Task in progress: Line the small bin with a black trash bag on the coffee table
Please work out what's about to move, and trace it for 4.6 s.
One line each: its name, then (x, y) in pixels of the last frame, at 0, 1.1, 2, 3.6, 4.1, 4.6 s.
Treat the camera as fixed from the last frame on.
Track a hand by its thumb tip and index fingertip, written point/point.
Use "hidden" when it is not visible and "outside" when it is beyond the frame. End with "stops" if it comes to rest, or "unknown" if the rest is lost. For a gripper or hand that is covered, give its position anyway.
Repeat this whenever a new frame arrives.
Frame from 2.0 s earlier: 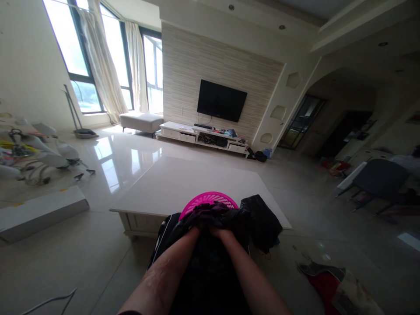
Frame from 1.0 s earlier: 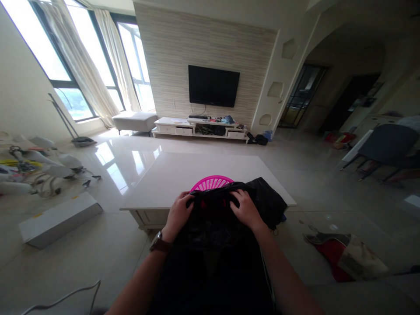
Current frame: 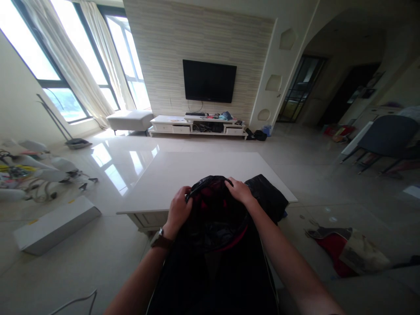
small pink plastic bin: (211, 214) (214, 218) (212, 201) (210, 209) (209, 210) (207, 210)
black trash bag: (211, 214) (213, 217) (212, 198) (209, 204) (208, 206) (206, 207)
left hand: (192, 197)/(192, 189) (196, 258)/(201, 258) (197, 230)/(194, 221) (203, 232)/(193, 223) (203, 239)/(196, 230) (204, 234)/(201, 231)
right hand: (225, 181)/(225, 181) (240, 211)/(245, 201) (229, 223)/(231, 213) (222, 236)/(225, 222) (222, 239)/(222, 224) (217, 247)/(217, 232)

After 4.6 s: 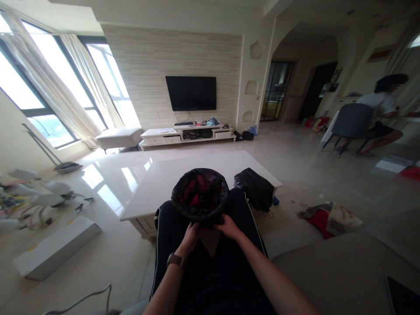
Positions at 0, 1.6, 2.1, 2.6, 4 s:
small pink plastic bin: (200, 198) (200, 199) (201, 202) (211, 220) (219, 233)
black trash bag: (200, 197) (200, 198) (201, 202) (212, 220) (219, 235)
left hand: (201, 220)/(198, 218) (185, 227)/(179, 217) (182, 229)/(176, 219) (178, 240)/(180, 220) (174, 251)/(184, 221)

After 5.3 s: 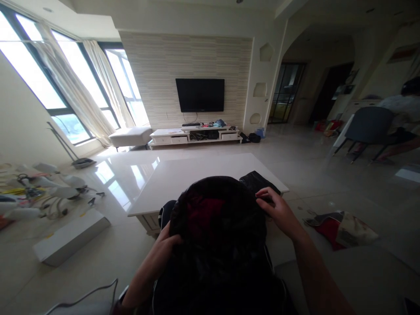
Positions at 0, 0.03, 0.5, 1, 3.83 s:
small pink plastic bin: (217, 227) (217, 226) (217, 220) (219, 220) (207, 215)
black trash bag: (218, 227) (218, 226) (219, 220) (221, 220) (207, 215)
left hand: (182, 239)/(185, 216) (183, 238)/(184, 215) (177, 222)/(176, 214) (177, 223)/(175, 223) unknown
right hand: (254, 199)/(255, 196) (253, 202)/(255, 200) (256, 204)/(254, 204) (258, 205)/(256, 204) (207, 255)/(208, 241)

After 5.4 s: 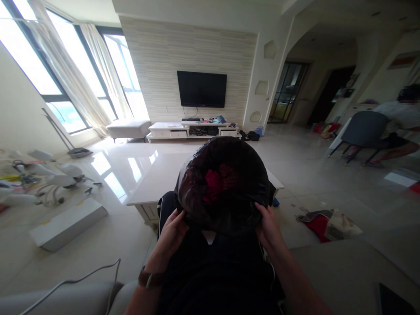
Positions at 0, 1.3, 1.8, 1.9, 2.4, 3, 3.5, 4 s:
small pink plastic bin: (222, 186) (216, 212) (219, 225) (218, 224) (218, 228) (220, 230) (213, 223) (208, 209)
black trash bag: (223, 186) (216, 213) (220, 225) (219, 224) (219, 228) (220, 232) (213, 223) (208, 209)
left hand: (187, 211)/(186, 207) (181, 229)/(175, 206) (179, 235)/(177, 206) (178, 234)/(176, 205) (178, 236)/(180, 208) (179, 238)/(181, 207) (177, 230)/(178, 203) (182, 214)/(169, 193)

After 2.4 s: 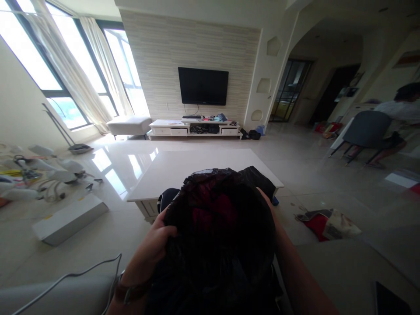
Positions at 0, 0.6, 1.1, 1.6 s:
small pink plastic bin: (219, 226) (221, 228) (214, 220) (208, 206)
black trash bag: (219, 226) (221, 229) (214, 221) (208, 207)
left hand: (178, 232)/(181, 205) (179, 235)/(182, 204) (178, 226)/(179, 200) (182, 211)/(170, 191)
right hand: (251, 196)/(250, 194) (249, 197)/(250, 202) (256, 184)/(251, 190) (245, 197)/(245, 204)

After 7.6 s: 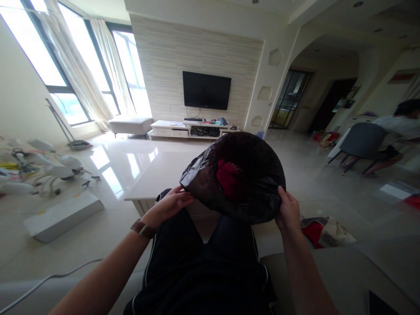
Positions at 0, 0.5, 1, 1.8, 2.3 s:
small pink plastic bin: (236, 179) (238, 173) (237, 173) (230, 179) (223, 192)
black trash bag: (234, 179) (237, 172) (235, 172) (230, 178) (223, 193)
left hand: (193, 196)/(192, 189) (209, 194)/(203, 197) unknown
right hand: (277, 185)/(274, 187) (272, 186)/(271, 188) (275, 188)/(272, 188) (274, 189)/(270, 187) (271, 192)/(266, 195)

